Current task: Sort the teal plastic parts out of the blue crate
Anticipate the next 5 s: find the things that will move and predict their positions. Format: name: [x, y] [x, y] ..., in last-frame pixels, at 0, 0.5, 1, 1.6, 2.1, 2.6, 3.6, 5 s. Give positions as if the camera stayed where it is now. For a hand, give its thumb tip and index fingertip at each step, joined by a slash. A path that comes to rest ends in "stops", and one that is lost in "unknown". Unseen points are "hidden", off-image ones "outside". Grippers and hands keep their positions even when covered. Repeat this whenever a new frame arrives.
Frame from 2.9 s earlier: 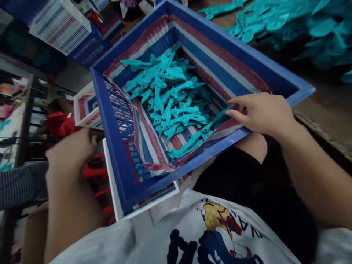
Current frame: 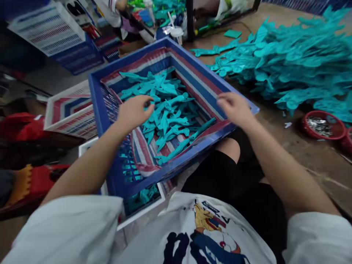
teal plastic part: hidden hidden [159, 107] [66, 67] outside hidden hidden hidden
right hand: [223, 98]/[223, 94] [206, 117]/[211, 117] [210, 112]/[210, 113] [132, 208]/[148, 175] outside unknown

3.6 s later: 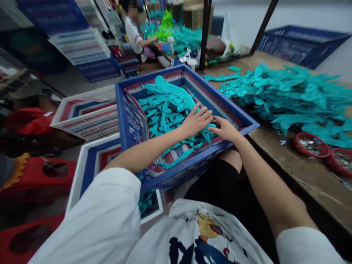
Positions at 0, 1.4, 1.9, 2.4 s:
teal plastic part: [180, 99] outside hidden hidden
right hand: [206, 129]/[207, 120] outside [228, 122]/[229, 114] [214, 134]/[216, 133]

